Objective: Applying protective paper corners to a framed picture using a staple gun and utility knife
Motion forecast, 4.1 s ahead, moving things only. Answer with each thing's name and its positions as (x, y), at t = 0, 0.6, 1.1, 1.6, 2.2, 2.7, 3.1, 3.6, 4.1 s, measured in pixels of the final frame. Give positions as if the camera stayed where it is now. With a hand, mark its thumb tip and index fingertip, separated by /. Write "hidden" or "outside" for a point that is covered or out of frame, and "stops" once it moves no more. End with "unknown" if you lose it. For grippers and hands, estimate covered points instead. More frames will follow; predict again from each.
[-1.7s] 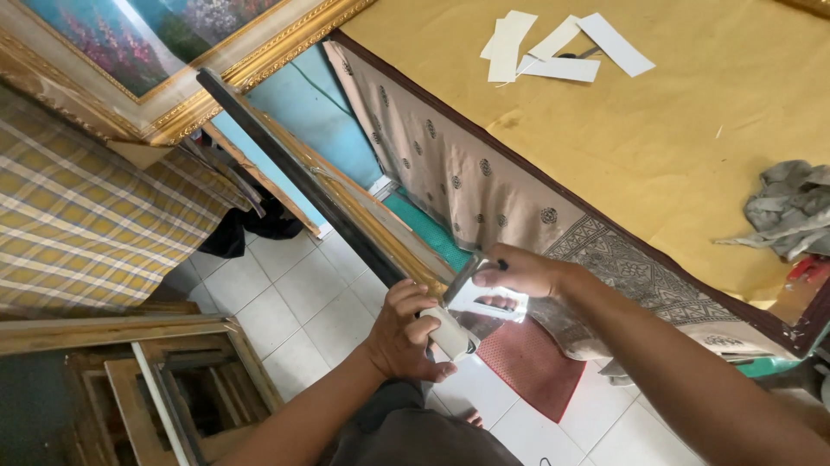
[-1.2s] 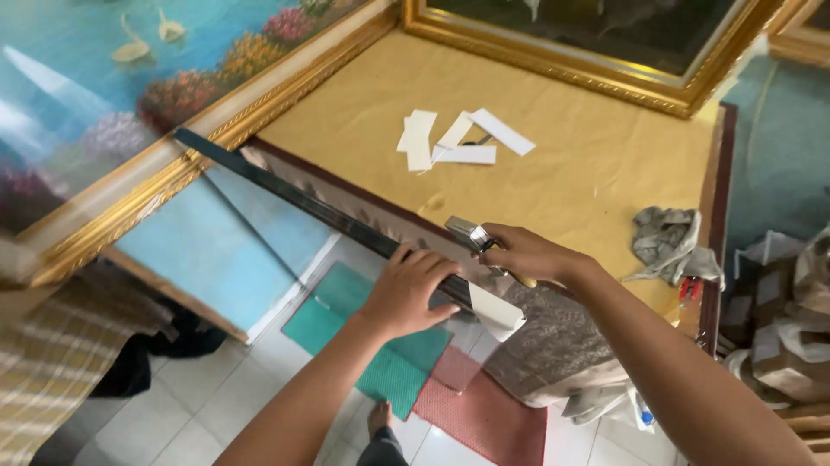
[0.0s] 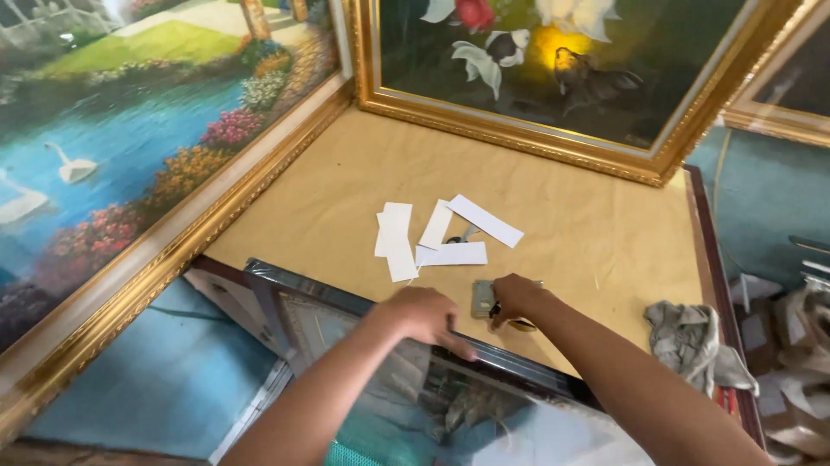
black-edged framed picture wrapped in plastic: (447, 395) (395, 382) (381, 385) (362, 405) (362, 405) (362, 405) (362, 405) (368, 426) (380, 420)
white paper strip: (399, 242) (391, 236) (347, 198) (238, 278) (256, 275) (256, 269) (258, 278) (246, 310) (228, 335)
left hand: (481, 360)/(450, 336) (380, 278)/(371, 269) (276, 287)/(274, 260) (190, 269)/(204, 243) (233, 293)/(245, 268) (229, 293)/(242, 268) (221, 296)/(239, 269) (217, 313)/(232, 300) (202, 345)/(224, 319)
right hand: (494, 337)/(502, 305) (387, 275)/(410, 259) (347, 238)/(365, 210) (267, 293)/(273, 269) (258, 282)/(269, 258) (234, 297)/(253, 262) (255, 287)/(284, 276) (310, 291)/(336, 286) (500, 337)/(506, 300)

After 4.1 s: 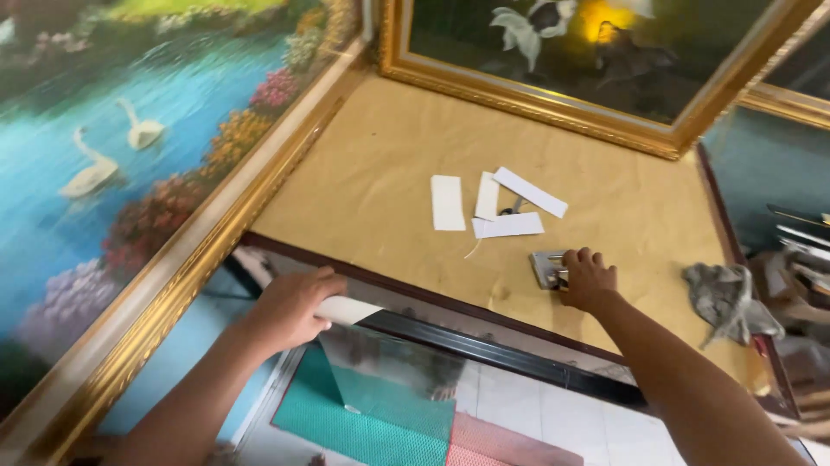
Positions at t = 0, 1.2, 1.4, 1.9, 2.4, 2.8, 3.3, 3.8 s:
black-edged framed picture wrapped in plastic: (506, 382) outside outside outside outside outside outside (464, 374)
silver staple gun: (552, 271) outside outside outside outside outside (501, 277) (545, 270)
white paper strip: (345, 311) outside outside outside outside outside (316, 373) (353, 287)
left hand: (323, 323)/(341, 295) outside outside outside outside outside (290, 387)/(307, 365) (333, 305)/(342, 277)
right hand: (562, 301)/(566, 266) outside outside outside outside outside/(320, 457) (496, 302)/(508, 277) (395, 254)/(402, 256)

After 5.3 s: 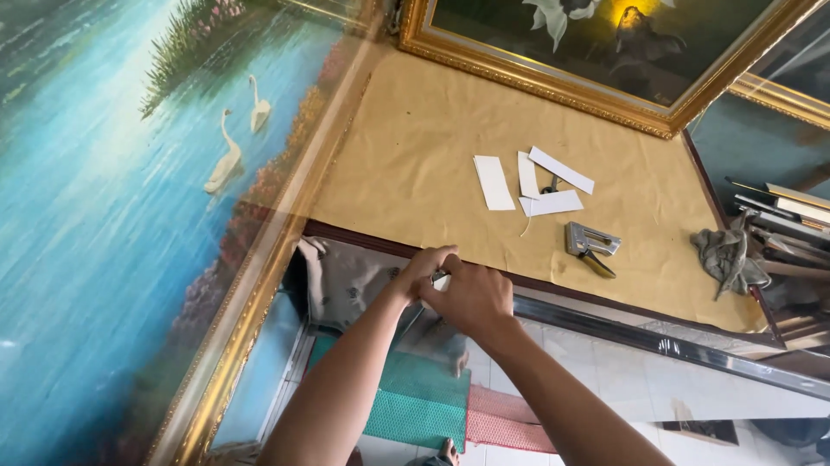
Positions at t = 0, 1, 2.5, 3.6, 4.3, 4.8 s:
black-edged framed picture wrapped in plastic: (590, 369) (589, 370) (502, 451) outside outside outside
silver staple gun: (590, 246) (590, 246) (500, 399) outside outside outside
white paper strip: (441, 280) hidden (430, 463) outside outside outside
left hand: (458, 251)/(459, 268) (447, 273)/(441, 276) (378, 446)/(415, 439) outside outside outside
right hand: (418, 282)/(445, 277) (434, 260)/(433, 262) (483, 360)/(478, 386) outside outside outside

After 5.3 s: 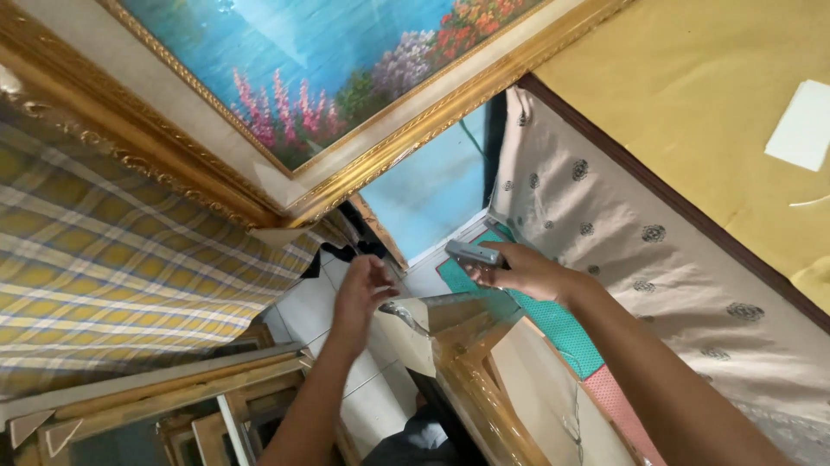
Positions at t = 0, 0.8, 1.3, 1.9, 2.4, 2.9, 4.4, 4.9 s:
silver staple gun: (476, 258) outside outside outside outside outside outside outside
left hand: (367, 262)/(382, 266) outside outside outside outside outside outside outside
right hand: (475, 279)/(469, 279) outside outside outside outside outside outside outside

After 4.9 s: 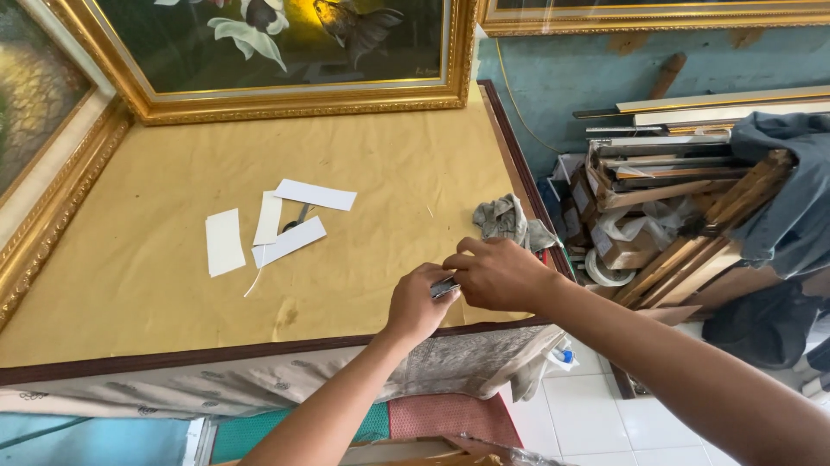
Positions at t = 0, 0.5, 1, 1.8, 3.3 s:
black-edged framed picture wrapped in plastic: (434, 454) (434, 454) (434, 454) (434, 454) outside
silver staple gun: (444, 286) (448, 266) (415, 273) (196, 351) outside
left hand: (457, 293)/(456, 280) (448, 281)/(447, 266) (411, 286)/(413, 270) (183, 358)/(191, 347) outside
right hand: (465, 283)/(470, 282) (524, 208)/(490, 213) (465, 225)/(437, 251) (233, 294)/(233, 282) outside

